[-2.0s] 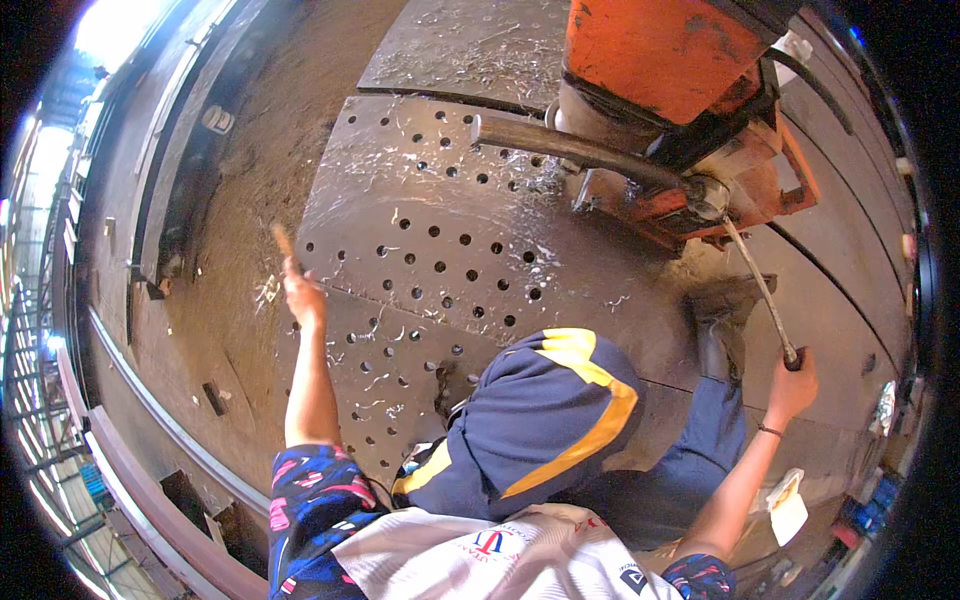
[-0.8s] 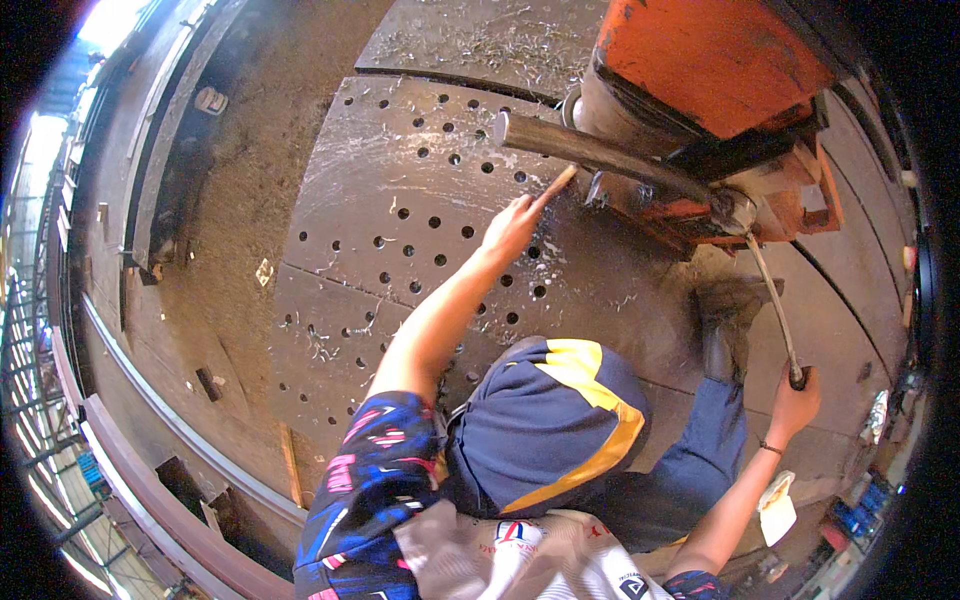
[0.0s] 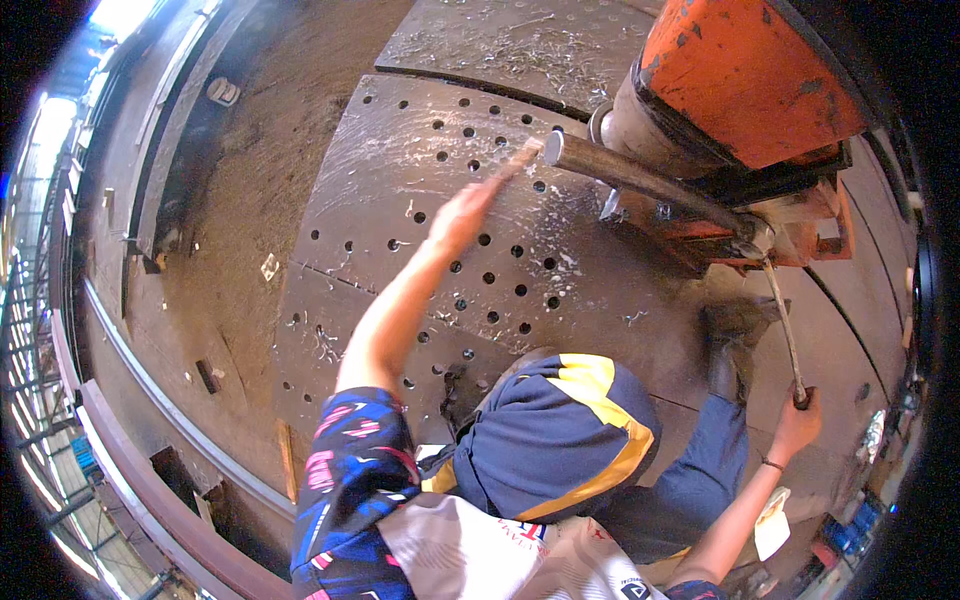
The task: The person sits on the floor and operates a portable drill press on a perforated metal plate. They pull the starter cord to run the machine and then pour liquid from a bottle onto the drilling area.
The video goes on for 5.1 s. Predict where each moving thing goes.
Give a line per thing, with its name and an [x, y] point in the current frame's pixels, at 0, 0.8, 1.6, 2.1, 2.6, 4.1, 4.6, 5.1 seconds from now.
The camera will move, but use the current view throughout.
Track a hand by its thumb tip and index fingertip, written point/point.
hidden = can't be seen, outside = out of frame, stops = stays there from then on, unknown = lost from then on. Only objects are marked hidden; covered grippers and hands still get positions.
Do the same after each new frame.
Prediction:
small wooden-handled brush: [513, 165] [580, 224] [440, 170] [477, 272] stops
orange portable drill press: [738, 135] [738, 135] [738, 135] [738, 135] [722, 147] [692, 169] [684, 167] [707, 192]
drill feed handle with black grips: [780, 307] [778, 309] [767, 301] [765, 281] [749, 293] hidden hidden [855, 459]
left hand: [486, 205]/[502, 176] [545, 252]/[564, 234] [433, 204]/[429, 197] unknown
right hand: [795, 387]/[804, 396] [794, 387]/[807, 390] [790, 383]/[802, 385] [792, 369]/[798, 377] [776, 380]/[784, 386] unknown

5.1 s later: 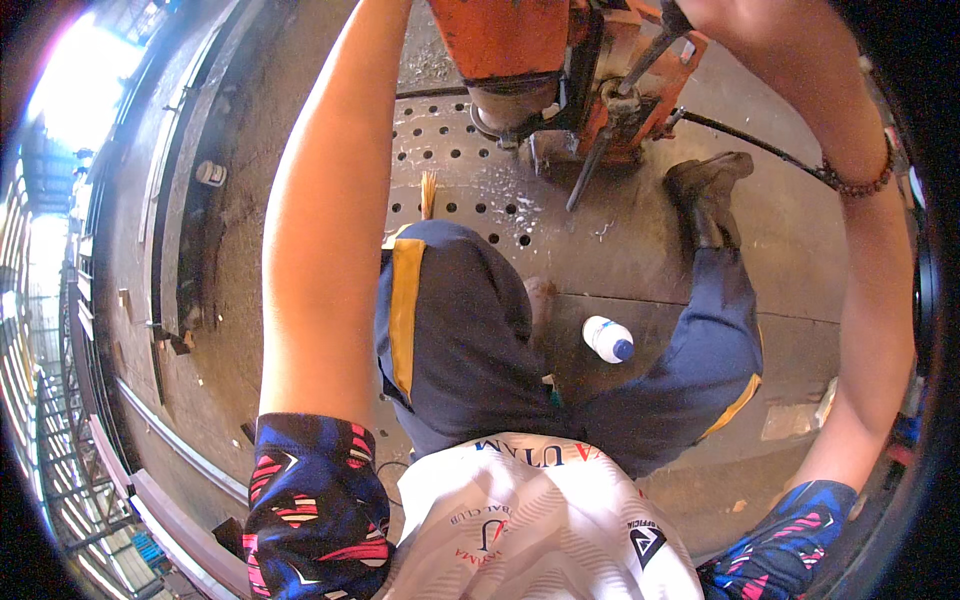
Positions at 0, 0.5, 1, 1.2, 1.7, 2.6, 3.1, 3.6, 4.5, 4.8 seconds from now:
orange portable drill press: [555, 72] [581, 68] [556, 44] stops
drill feed handle with black grips: [648, 60] [670, 52] outside [706, 23] [725, 31] [571, 42] [461, 41] [386, 68] [752, 126] [684, 176]
left hand: outside outside [752, 72]/outside [746, 82]/outside [743, 83]/outside outside [407, 57]/[441, 19] [406, 262]/[409, 261] [428, 255]/[415, 252] [442, 229]/[428, 221]
right hand: outside outside [790, 6]/outside [738, 36]/[704, 33] [713, 52]/[694, 51] [719, 210]/[708, 210] outside [285, 58]/[314, 74] [876, 144]/[868, 132] [730, 218]/[731, 215]

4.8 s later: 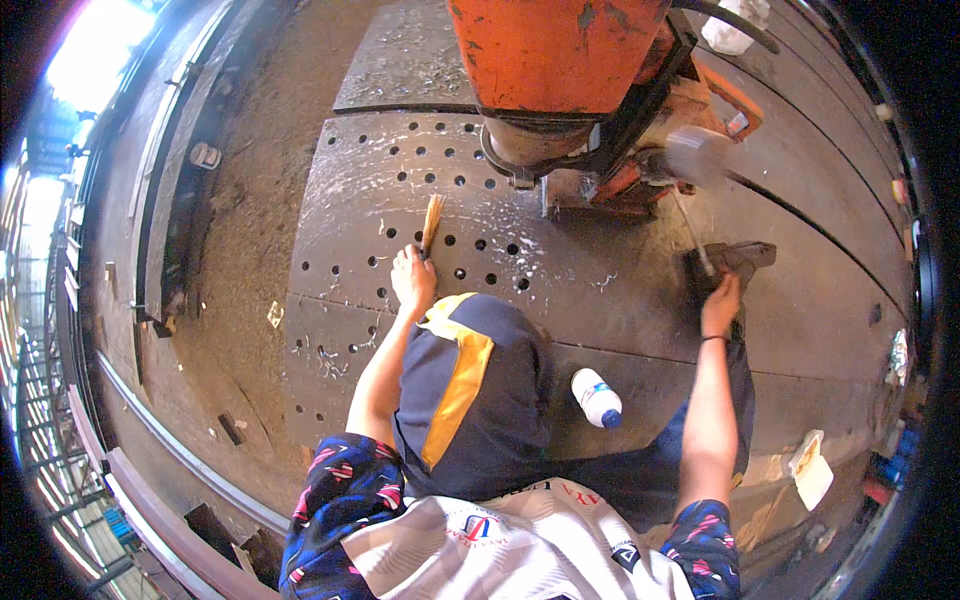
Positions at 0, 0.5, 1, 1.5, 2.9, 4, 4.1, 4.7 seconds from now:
small wooden-handled brush: [430, 229] [453, 196] [426, 224] stops
drill feed handle with black grips: [690, 228] [669, 235] [676, 232] [679, 236] [524, 343] [307, 265] [311, 257] [343, 233]
left hand: [433, 259]/[418, 248] [452, 236]/[448, 214] [523, 222]/[511, 195] [485, 230]/[461, 196] outside [417, 35]/[405, 1] [417, 36]/[405, 2] [412, 52]/[409, 19]
right hand: [731, 277]/[732, 273] [694, 278]/[692, 278] [664, 271]/[690, 268] [673, 275]/[694, 269] [188, 342]/[197, 85] [156, 457]/[255, 251] [154, 447]/[257, 244] [203, 376]/[275, 239]

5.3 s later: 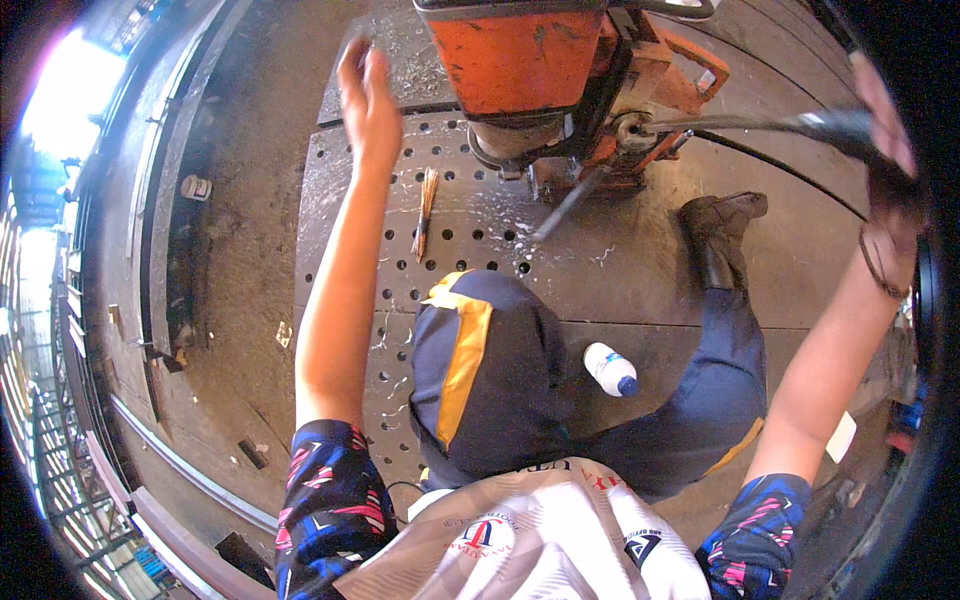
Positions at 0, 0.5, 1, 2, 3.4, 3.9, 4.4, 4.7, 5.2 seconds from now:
small wooden-handled brush: [425, 213] [434, 198] [492, 196] [510, 235] stops
drill feed handle with black grips: [750, 124] [691, 196] [668, 202] [674, 199] [675, 199] [680, 199] [680, 198] [711, 184] [772, 139]
left hand: [387, 58]/[381, 50] [435, 229]/[418, 219] [482, 227]/[493, 202] [521, 216]/[515, 195] [509, 184]/[462, 157] [474, 167]/[422, 156] [411, 239]/[366, 238] [389, 260]/[347, 261] [348, 200]/[307, 188]
right hand: [799, 107]/[758, 82] [719, 230]/[719, 238] [683, 234]/[686, 236] [686, 237]/[689, 240] [685, 238]/[689, 241] [685, 238]/[690, 240] [694, 233]/[702, 238] [768, 222]/[771, 229] unknown

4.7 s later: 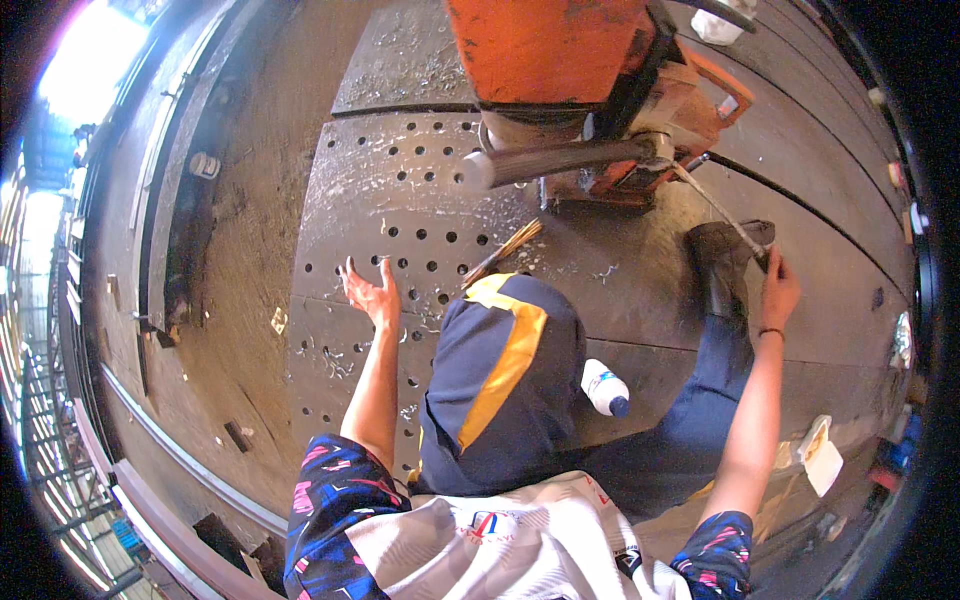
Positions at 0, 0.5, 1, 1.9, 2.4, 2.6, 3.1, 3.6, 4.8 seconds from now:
drill feed handle with black grips: [717, 207] [784, 171] [796, 208] [662, 180] [645, 175] [646, 173] [662, 201] [664, 205] [656, 238]
left hand: [388, 260]/[347, 257] [351, 199]/[310, 183] unknown

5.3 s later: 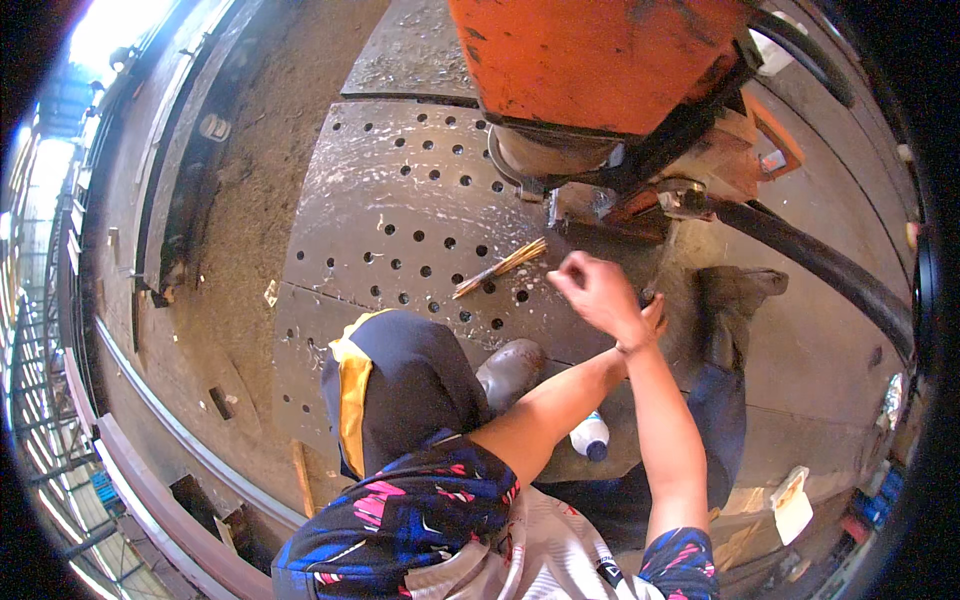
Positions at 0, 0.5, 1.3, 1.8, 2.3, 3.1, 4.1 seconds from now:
drill feed handle with black grips: [663, 252] [719, 246] [774, 242] [772, 244] hidden [841, 297] [850, 324]
left hand: [650, 317]/[655, 303] [748, 347]/[762, 332] [896, 380]/[907, 344] [887, 393]/[898, 351] unknown
right hand: [557, 277]/[571, 277] [770, 429]/[756, 426] [755, 132]/[752, 134] [735, 134]/[737, 137] [708, 202]/[713, 194] [902, 235]/[901, 212] unknown

